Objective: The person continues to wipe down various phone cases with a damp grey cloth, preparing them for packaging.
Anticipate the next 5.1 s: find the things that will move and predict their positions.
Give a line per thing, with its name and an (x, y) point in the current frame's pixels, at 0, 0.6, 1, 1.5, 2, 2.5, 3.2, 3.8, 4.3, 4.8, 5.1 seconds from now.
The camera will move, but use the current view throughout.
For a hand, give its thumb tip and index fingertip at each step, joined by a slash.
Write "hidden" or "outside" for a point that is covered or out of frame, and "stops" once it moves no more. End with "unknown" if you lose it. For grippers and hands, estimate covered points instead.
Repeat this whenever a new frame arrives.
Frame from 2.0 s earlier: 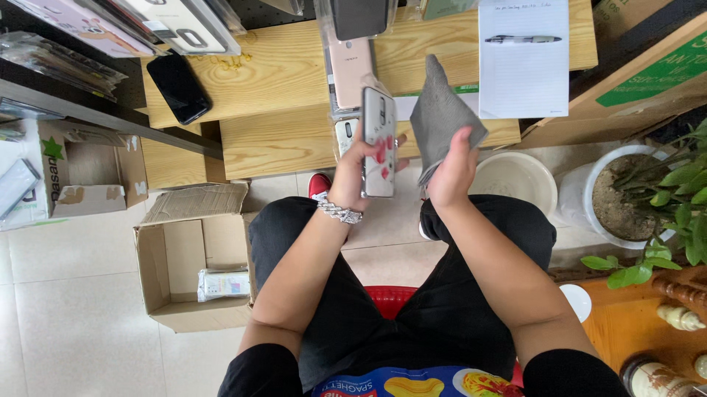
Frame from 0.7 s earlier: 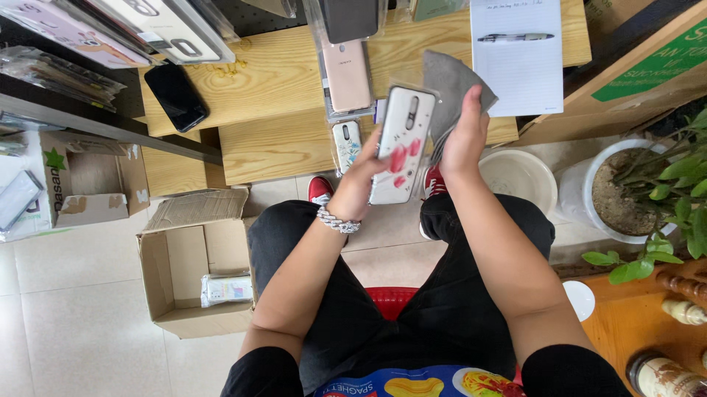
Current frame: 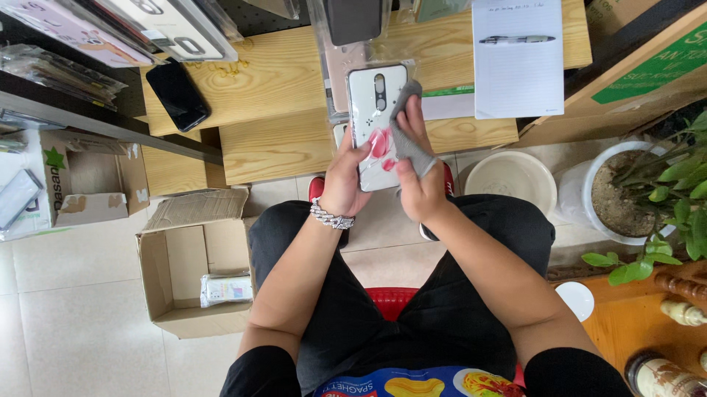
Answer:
white tulip phone case in clear sleeve: (380, 127) (364, 117) (341, 110) (399, 137) (388, 155) (380, 192) (383, 168) (384, 172) (381, 185) (385, 180) (379, 172)
grey cleaning cloth: (407, 138) (438, 120) (393, 158) (446, 113) (435, 119) (391, 140) (430, 119) (417, 123) (395, 128) (403, 128) (415, 123)
left hand: (367, 147)/(361, 111) (356, 135)/(356, 98) (332, 130)/(325, 99) (390, 158)/(391, 125) (381, 170)/(382, 112) (388, 169)/(396, 145) (378, 157)/(379, 126) (389, 155)/(378, 119) (383, 165)/(390, 129) (379, 170)/(374, 114) (379, 173)/(375, 112)
right hand: (406, 165)/(402, 120) (455, 128)/(459, 127) (388, 176)/(383, 140) (441, 134)/(441, 89) (437, 152)/(442, 102) (374, 187)/(361, 149) (437, 116)/(420, 131) (416, 145)/(418, 108) (378, 175)/(370, 137) (396, 159)/(385, 130) (413, 142)/(403, 118)

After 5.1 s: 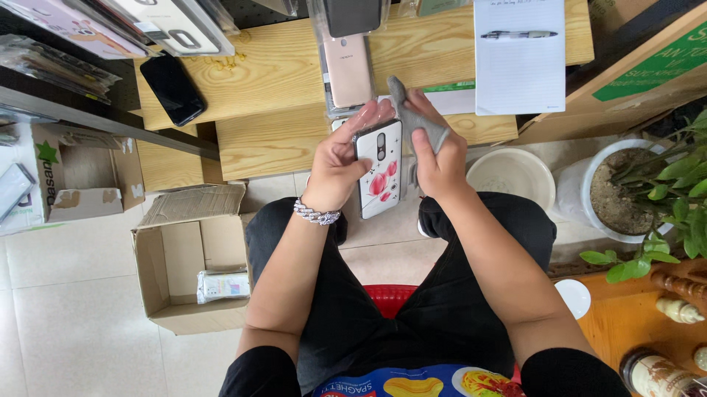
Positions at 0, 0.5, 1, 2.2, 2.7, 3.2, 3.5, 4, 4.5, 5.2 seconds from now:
white tulip phone case in clear sleeve: (379, 169) (383, 189) (381, 202) (380, 195) (382, 181) (372, 199) (373, 210) (384, 186) (378, 173) (391, 186)
grey cleaning cloth: (415, 119) (393, 131) (395, 136) (391, 137) (419, 128) (380, 138) (383, 147) (415, 131) (411, 128) (422, 123)
left hand: (379, 170)/(375, 107) (380, 176)/(391, 136) (382, 183)/(402, 149) (387, 174)/(399, 151) (375, 182)/(391, 122) (383, 169)/(393, 123) (387, 174)/(402, 138) (380, 183)/(388, 122) (372, 169)/(378, 111) (386, 183)/(405, 132)
right hand: (414, 138)/(404, 114) (383, 175)/(366, 140) (381, 189)/(361, 150) (381, 183)/(363, 146) (421, 133)/(411, 109) (377, 183)/(360, 147) (370, 193)/(355, 156) (415, 146)/(404, 113) (419, 145)/(407, 114) (424, 127)/(413, 108)

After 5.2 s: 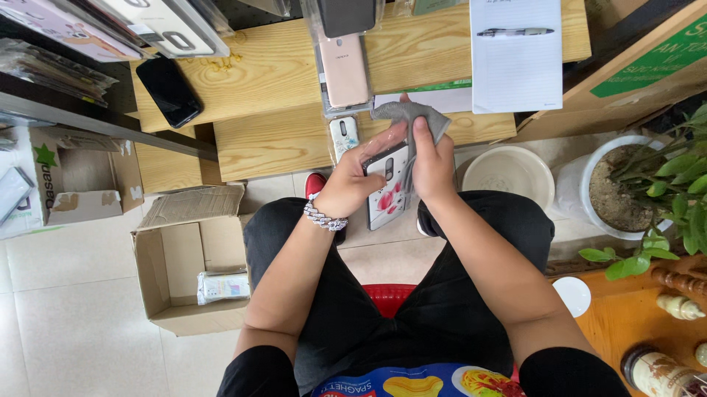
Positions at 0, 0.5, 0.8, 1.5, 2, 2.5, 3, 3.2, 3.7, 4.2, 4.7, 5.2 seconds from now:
white tulip phone case in clear sleeve: (388, 185) (378, 177) (348, 155) (363, 106) (356, 115) (399, 163) (322, 104) (327, 108) (395, 140) (338, 116) (386, 157) (379, 131)
grey cleaning cloth: (418, 121) (397, 125) (383, 148) (425, 130) (361, 156) (420, 101) (387, 157) (376, 164) (439, 102) (344, 173) (404, 112) (412, 118)
left hand: (382, 183)/(400, 130) (378, 174)/(379, 113) (343, 156)/(329, 89) (339, 125)/(318, 121) (318, 127)/(358, 106) (403, 176)/(403, 124) (315, 140)/(308, 101) (312, 132)/(317, 104) (377, 156)/(378, 118) (313, 139)/(299, 86) (378, 167)/(381, 113) (354, 154)/(359, 97)
right hand: (420, 126)/(408, 106) (398, 140)/(396, 104) (373, 156)/(367, 176) (407, 129)/(410, 122) (342, 217)/(324, 178) (407, 139)/(399, 92) (403, 177)/(392, 132) (376, 182)/(364, 149) (438, 116)/(432, 77) (339, 227)/(325, 184) (393, 154)/(393, 103) (419, 140)/(415, 97)

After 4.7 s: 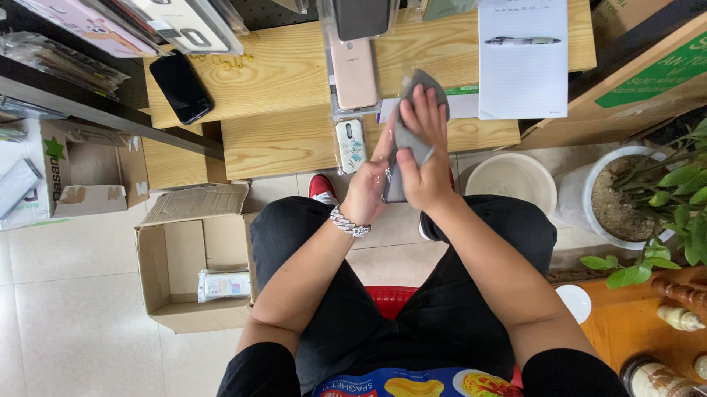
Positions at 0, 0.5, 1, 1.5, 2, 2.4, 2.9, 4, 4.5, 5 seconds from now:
white tulip phone case in clear sleeve: (394, 160) (388, 134) (390, 109) (415, 164) (407, 131) (408, 110) (423, 108) (416, 99) (412, 132) (407, 125)
grey cleaning cloth: (415, 116) (423, 122) (384, 147) (443, 112) (450, 115) (392, 145) (404, 139) (396, 134) (475, 97) (453, 112)
left hand: (387, 169)/(391, 117) (363, 155)/(370, 100) (340, 144)/(369, 107) (414, 189)/(415, 130) (401, 174)/(397, 114) (393, 155)/(397, 137) (386, 160)/(397, 149) (378, 161)/(380, 116) (392, 178)/(398, 124) (388, 163)/(392, 135)
right hand: (403, 156)/(404, 107) (429, 144)/(426, 102) (376, 189)/(365, 150) (436, 130)/(432, 93) (454, 125)/(452, 93) (385, 182)/(372, 147) (389, 172)/(380, 138) (384, 177)/(379, 133) (487, 99)/(483, 74) (464, 115)/(456, 119)

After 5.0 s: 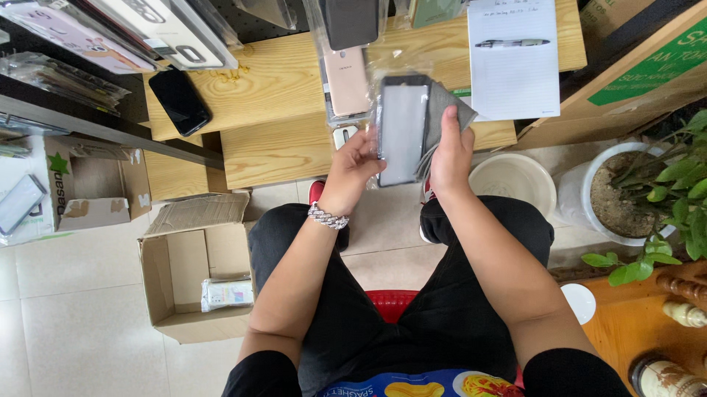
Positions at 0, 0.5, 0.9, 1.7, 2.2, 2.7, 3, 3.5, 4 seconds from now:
white tulip phone case in clear sleeve: (402, 130) (334, 118) (340, 126) (313, 121) (363, 123) (387, 195) (383, 187) (376, 174) (380, 185)
grey cleaning cloth: (446, 116) (411, 133) (404, 143) (381, 170) (382, 150) (400, 132) (386, 157) (422, 125) (407, 135)
left hand: (384, 167)/(387, 140) (338, 126)/(332, 125) (367, 137)/(354, 129) (341, 135)/(330, 132) (350, 129)/(362, 128) (383, 161)/(392, 127) (389, 173)/(397, 152) (378, 162)/(390, 128) (378, 169)/(386, 134)
right hand: (457, 118)/(450, 123) (424, 137)/(426, 129) (411, 161)/(407, 121) (389, 170)/(373, 184) (378, 197)/(364, 156) (377, 170)/(374, 129) (375, 196)/(356, 160) (432, 129)/(420, 144) (404, 143)/(396, 119)

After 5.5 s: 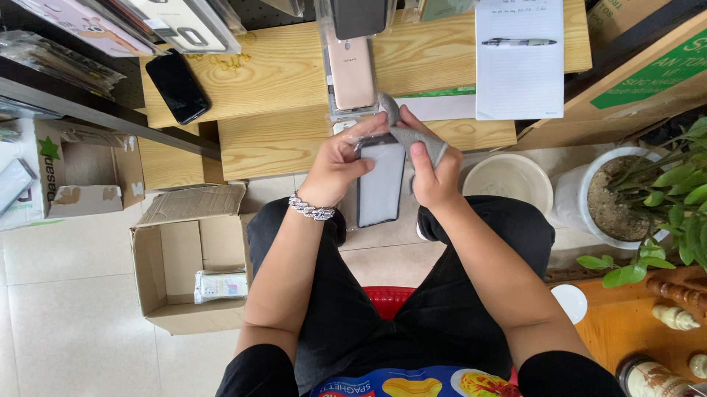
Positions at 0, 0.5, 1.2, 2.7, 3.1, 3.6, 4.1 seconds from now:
white tulip phone case in clear sleeve: (380, 180) (372, 188) (384, 177) (373, 176) (379, 191) (392, 182) (374, 164)
grey cleaning cloth: (413, 135) (381, 147) (424, 122) (421, 122) (394, 131) (418, 124) (413, 141)
left hand: (380, 169)/(384, 124) (376, 162)/(375, 109) (380, 162)/(381, 115) (372, 171)/(375, 114) (378, 173)/(392, 120) (383, 180)/(403, 129) (364, 144)/(359, 107)
right hand: (413, 150)/(400, 125) (384, 175)/(377, 144) (427, 132)/(422, 112) (433, 127)/(422, 130) (385, 160)/(382, 130) (423, 120)/(414, 117) (426, 137)/(421, 145)

